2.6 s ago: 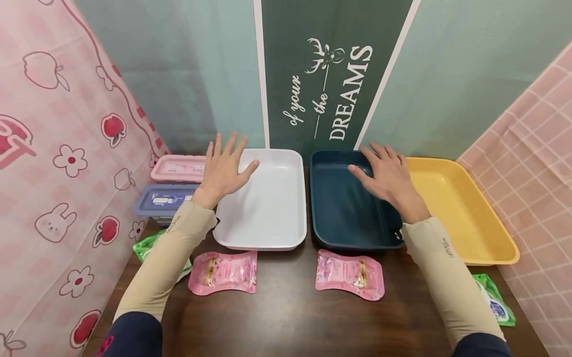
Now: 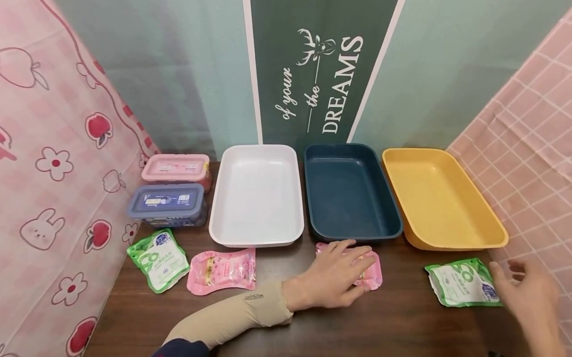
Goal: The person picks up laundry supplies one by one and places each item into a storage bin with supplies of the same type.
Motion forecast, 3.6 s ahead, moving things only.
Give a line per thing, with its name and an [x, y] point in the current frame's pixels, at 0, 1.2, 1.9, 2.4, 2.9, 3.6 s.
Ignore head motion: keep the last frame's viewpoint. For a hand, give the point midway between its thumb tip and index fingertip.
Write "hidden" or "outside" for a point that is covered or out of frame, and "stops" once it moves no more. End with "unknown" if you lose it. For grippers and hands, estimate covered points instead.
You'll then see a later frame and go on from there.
green and white detergent pouch: [464, 284] hidden [464, 280] [468, 281] [479, 282] [488, 271]
left hand: [380, 277] [408, 305] [410, 305] [410, 307] [414, 308] [413, 301]

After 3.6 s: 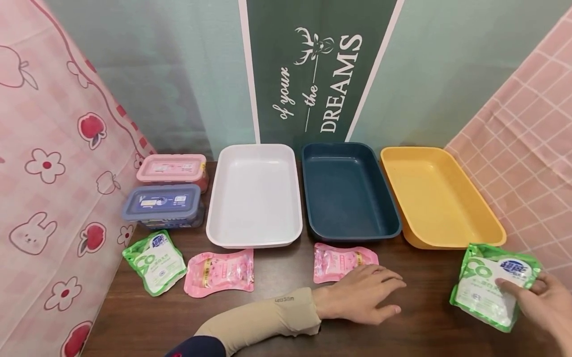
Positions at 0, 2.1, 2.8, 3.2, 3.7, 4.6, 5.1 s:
green and white detergent pouch: [494, 286] [451, 211] [450, 213] [449, 214] [445, 215] [441, 220] [439, 222]
left hand: [411, 302] [418, 266] [434, 268] [433, 264] [429, 263] [431, 259] [432, 260]
right hand: [522, 283] [484, 204] unknown

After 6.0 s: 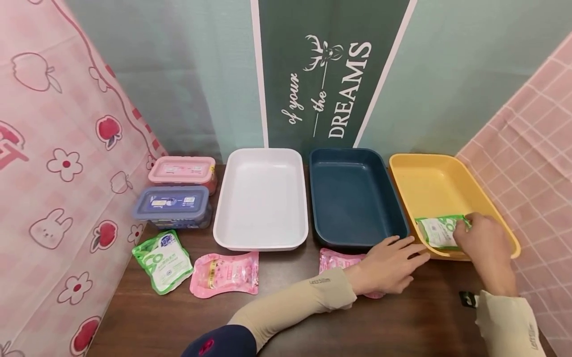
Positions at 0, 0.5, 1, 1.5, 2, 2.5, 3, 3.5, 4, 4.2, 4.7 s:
pink detergent pouch: [341, 262] [341, 262] [341, 262] [357, 271] [353, 269] [351, 272] [355, 277] [361, 282] [367, 274] [368, 270] [373, 250]
left hand: [432, 273] [409, 277] [383, 287] [358, 288] [345, 283] [345, 264] [336, 257] stops
right hand: [477, 222] [436, 221] [384, 245] [365, 266] [360, 272] [359, 273] [361, 279] [366, 284] [371, 275] [371, 271] [374, 253]

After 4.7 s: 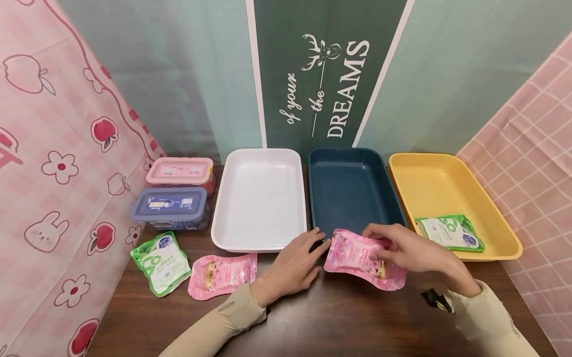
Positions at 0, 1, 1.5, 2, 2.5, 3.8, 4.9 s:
pink detergent pouch: [365, 259] [361, 224] [356, 209] [354, 207] [349, 206] [340, 214] [336, 218]
right hand: [372, 254] [371, 218] [365, 204] [365, 199] [363, 200] [355, 206] [352, 216]

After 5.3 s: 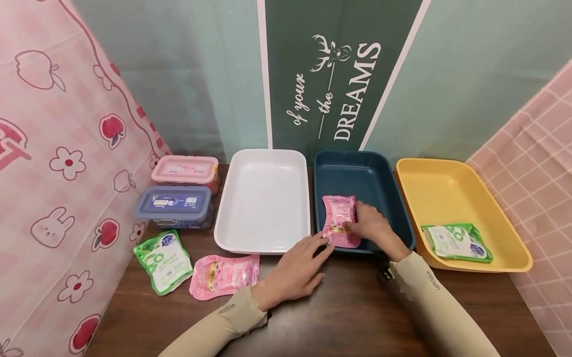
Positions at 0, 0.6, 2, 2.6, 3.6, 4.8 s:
pink detergent pouch: [341, 221] [337, 221] [357, 221] stops
pink detergent pouch: [225, 276] [225, 276] [225, 276] [232, 275] [239, 296] [310, 292]
left hand: [336, 264] [323, 253] [224, 264] [235, 274] [246, 290] [315, 281]
right hand: [356, 219] [346, 209] [334, 235] [403, 228] [412, 236] [407, 256]

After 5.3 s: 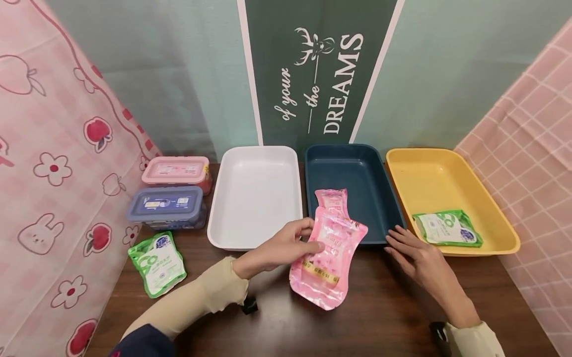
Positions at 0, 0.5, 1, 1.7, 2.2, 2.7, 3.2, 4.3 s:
pink detergent pouch: [328, 258] [347, 236] [358, 216] [365, 200] [369, 202] [367, 205] [365, 210] [365, 214]
left hand: [332, 243] [349, 222] [355, 206] [364, 195] [366, 200] [368, 205] [367, 208] [363, 209]

